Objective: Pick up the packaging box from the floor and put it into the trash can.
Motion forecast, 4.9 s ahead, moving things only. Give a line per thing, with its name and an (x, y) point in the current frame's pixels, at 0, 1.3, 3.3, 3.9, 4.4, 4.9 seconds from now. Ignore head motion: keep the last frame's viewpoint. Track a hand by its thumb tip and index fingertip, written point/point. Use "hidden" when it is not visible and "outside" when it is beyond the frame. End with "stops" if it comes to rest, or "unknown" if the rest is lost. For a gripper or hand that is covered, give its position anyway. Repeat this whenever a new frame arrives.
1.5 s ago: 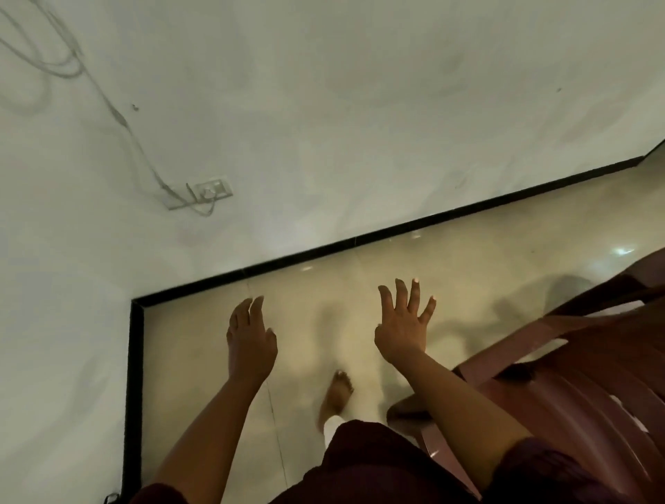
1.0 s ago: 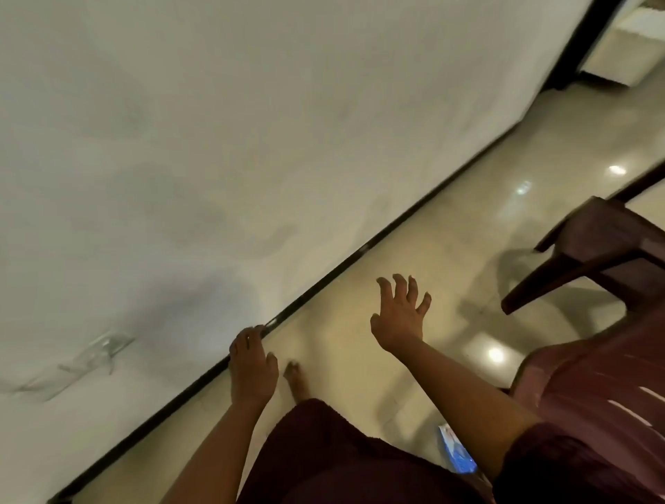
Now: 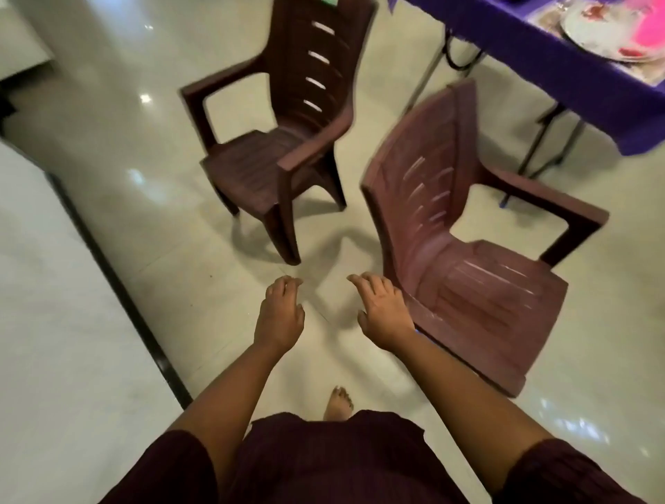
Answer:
blue plastic packet: (415, 341) (415, 341) (419, 343) (431, 344) (432, 366) (422, 366)
left hand: (299, 308)/(302, 284) (379, 364)/(392, 355) (428, 344)/(425, 328) (404, 356)/(430, 350) (433, 361)/(433, 362) (426, 354)/(426, 354)
right hand: (365, 312)/(355, 276) (398, 400)/(410, 402) (408, 348)/(411, 346) (423, 355)/(424, 353) (429, 378)/(441, 379) (436, 393)/(432, 394)

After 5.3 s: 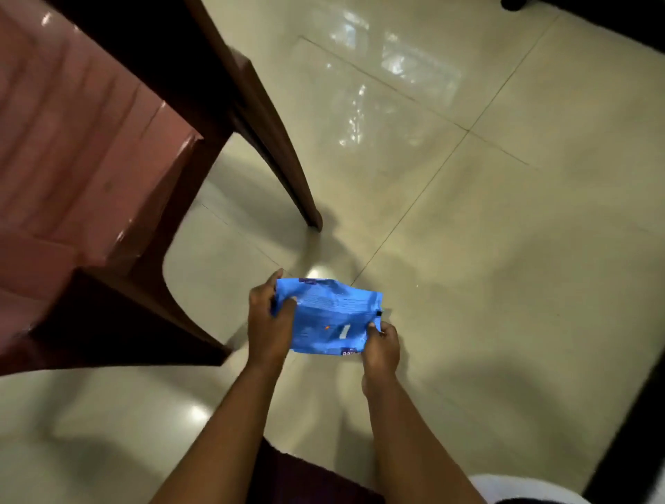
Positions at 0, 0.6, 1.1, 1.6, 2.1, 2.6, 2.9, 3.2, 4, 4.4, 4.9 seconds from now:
blue plastic packet: (328, 317) hidden hidden hidden outside outside outside outside outside outside outside

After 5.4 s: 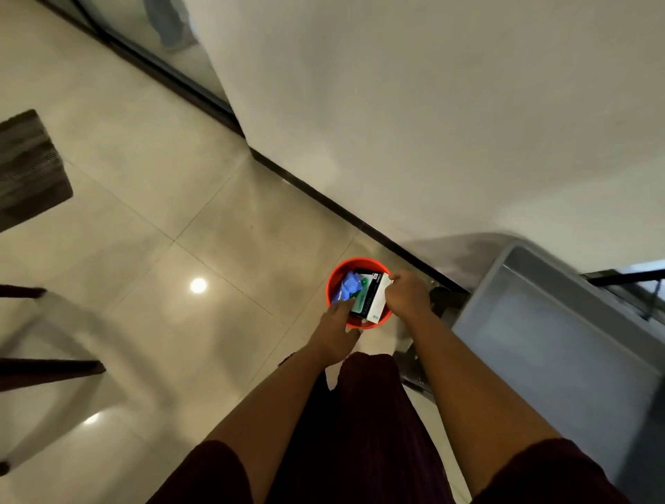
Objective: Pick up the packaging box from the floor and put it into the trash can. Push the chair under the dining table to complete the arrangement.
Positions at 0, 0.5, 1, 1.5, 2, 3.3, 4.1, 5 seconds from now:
left hand: (357, 330)/(351, 298) (372, 332)/(388, 293) (508, 405)/(552, 396) outside outside unknown
right hand: (395, 288)/(390, 277) (508, 359)/(501, 333) outside outside outside unknown

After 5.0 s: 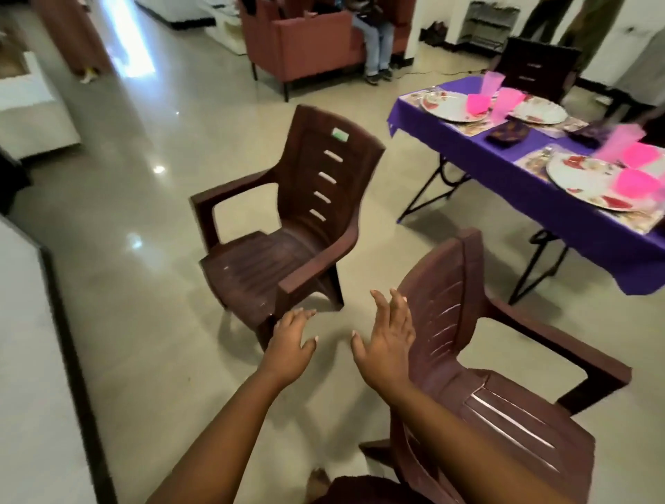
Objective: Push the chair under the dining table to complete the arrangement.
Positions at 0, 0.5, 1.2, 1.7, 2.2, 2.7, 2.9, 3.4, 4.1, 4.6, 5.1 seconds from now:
reddish-brown plastic armchair: (478, 385) (470, 388) (464, 391) (455, 367) (454, 337) (473, 336) (481, 330) (509, 295) (513, 291) stops
left hand: (315, 338)/(313, 310) (396, 285)/(435, 281) (436, 261)/(452, 276) (387, 267)/(397, 273) (361, 297)/(385, 298) (411, 285)/(418, 294) (427, 283)/(436, 290) (486, 242)/(487, 251) (492, 244)/(501, 251) (500, 235)/(505, 244) (485, 235)/(518, 224)
right hand: (357, 337)/(372, 292) (372, 332)/(417, 312) (380, 342)/(396, 345) (369, 360)/(380, 354) (442, 392)/(436, 379) (500, 379)/(491, 380) (520, 372)/(513, 371) (566, 328)/(561, 315) (599, 303)/(578, 301) (591, 300)/(576, 297) (587, 312)/(588, 290)

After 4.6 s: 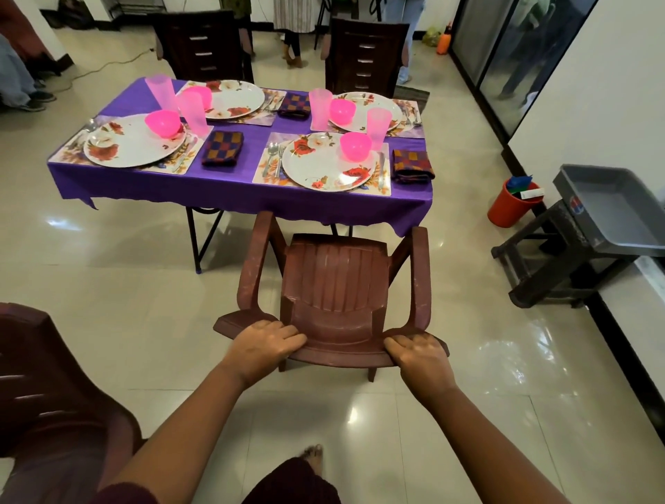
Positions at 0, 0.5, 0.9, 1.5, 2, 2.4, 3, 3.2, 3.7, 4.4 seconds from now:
reddish-brown plastic armchair: (332, 301) (335, 295) (336, 288) stops
dark brown armchair with sticker: (52, 421) (52, 421) (52, 421) (52, 421) outside outside (44, 405) (46, 409) (58, 424) (69, 434)
left hand: (284, 344)/(298, 343) (271, 346)/(293, 314) (228, 484)/(236, 407) outside outside (34, 286)/outside (85, 362)/(45, 306) (65, 410)/(37, 352) (31, 484)/(35, 427) outside
right hand: (405, 352)/(391, 349) (409, 361)/(395, 335) (375, 415)/(336, 374) (175, 431)/(121, 427) (22, 337)/outside (60, 329)/(3, 304) (74, 296)/(10, 285) (53, 317)/(39, 311) (65, 385)/(70, 369) outside

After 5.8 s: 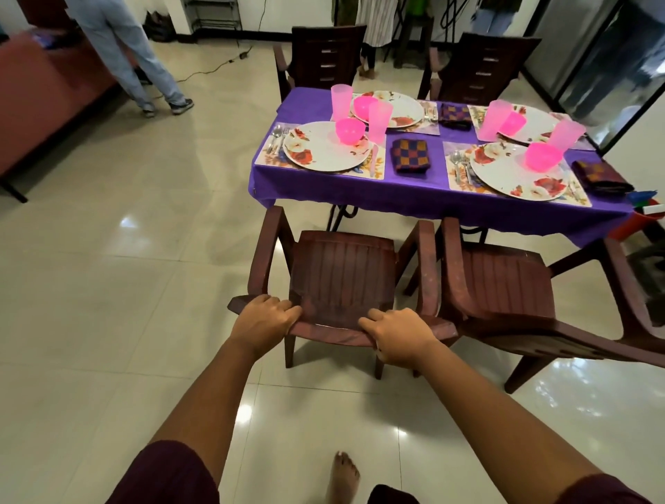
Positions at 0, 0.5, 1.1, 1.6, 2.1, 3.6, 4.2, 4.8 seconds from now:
dark brown armchair with sticker: (343, 291) (343, 278) (340, 272) (340, 272) (340, 272) hidden hidden hidden
left hand: (280, 327)/(286, 321) (266, 306)/(288, 276) (278, 327)/(288, 277) (201, 325)/(193, 280) (137, 276)/(126, 246) (248, 80)/(253, 73) (294, 30)/(299, 21) (310, 37)/(315, 39)
right hand: (373, 337)/(363, 323) (364, 310)/(355, 294) (363, 344)/(367, 296) (288, 274)/(284, 242) (188, 248)/(179, 236) (277, 72)/(276, 65) (323, 34)/(324, 14) (327, 31)/(332, 33)

